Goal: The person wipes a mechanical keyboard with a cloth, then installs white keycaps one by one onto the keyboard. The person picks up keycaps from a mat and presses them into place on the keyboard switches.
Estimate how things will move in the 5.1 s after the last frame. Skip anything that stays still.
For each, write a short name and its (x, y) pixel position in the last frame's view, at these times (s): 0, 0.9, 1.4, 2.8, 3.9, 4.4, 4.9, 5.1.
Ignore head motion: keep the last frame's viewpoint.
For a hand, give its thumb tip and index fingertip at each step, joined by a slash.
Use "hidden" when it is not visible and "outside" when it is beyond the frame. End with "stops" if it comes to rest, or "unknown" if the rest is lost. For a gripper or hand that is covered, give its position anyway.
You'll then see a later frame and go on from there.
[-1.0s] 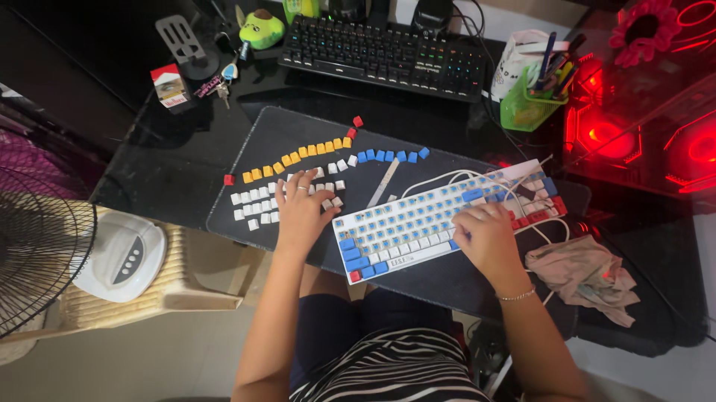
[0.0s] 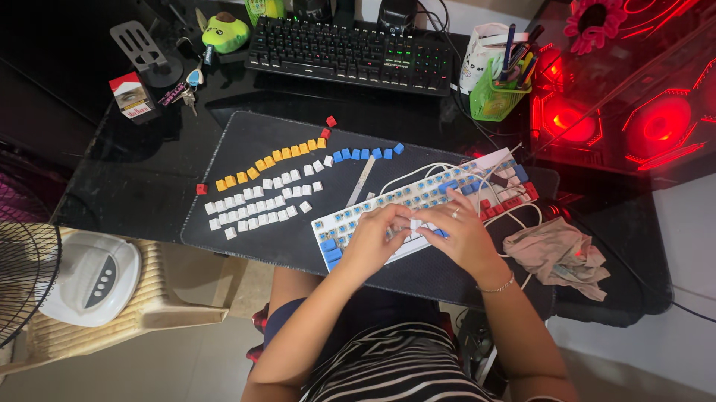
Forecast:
white keycap: (292, 211) (292, 211) hidden hidden (294, 208) (399, 224) hidden hidden
left hand: (410, 235)/(410, 214) (304, 215)/(298, 201) (319, 209)/(312, 198) (360, 213)/(353, 194) (296, 212)/(289, 203) (400, 233)/(394, 221) (406, 232)/(401, 218) (375, 220)/(374, 206)
right hand: (421, 232)/(418, 217) (426, 220)/(426, 216) (426, 226)/(425, 221) (428, 231)/(414, 221) (428, 235)/(418, 226) (442, 231)/(428, 217) (419, 234)/(407, 226) (420, 232)/(408, 226)

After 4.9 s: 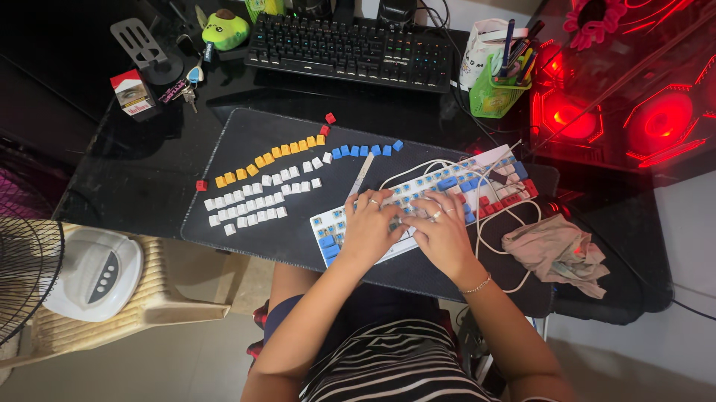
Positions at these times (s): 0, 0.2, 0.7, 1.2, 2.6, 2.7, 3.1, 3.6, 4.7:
white keycap: (281, 212) (281, 212) (281, 212) (297, 210) hidden hidden hidden hidden hidden
white keycap: (271, 213) (271, 213) (271, 213) (271, 213) (271, 213) (271, 212) (272, 211) (348, 221) hidden
left hand: (404, 229)/(400, 215) (373, 216)/(372, 203) (274, 214)/(268, 201) (300, 217)/(293, 208) (275, 214)/(269, 201) (272, 222)/(266, 205) (273, 218)/(267, 209) (356, 228)/(348, 217) (380, 237)/(379, 225)
right hand: (417, 230)/(406, 222) (419, 228)/(406, 223) (421, 234)/(406, 224) (422, 234)/(407, 222) (409, 235)/(396, 227) (408, 234)/(395, 227) (411, 242)/(395, 227) (424, 238)/(405, 218) (399, 241)/(383, 233)

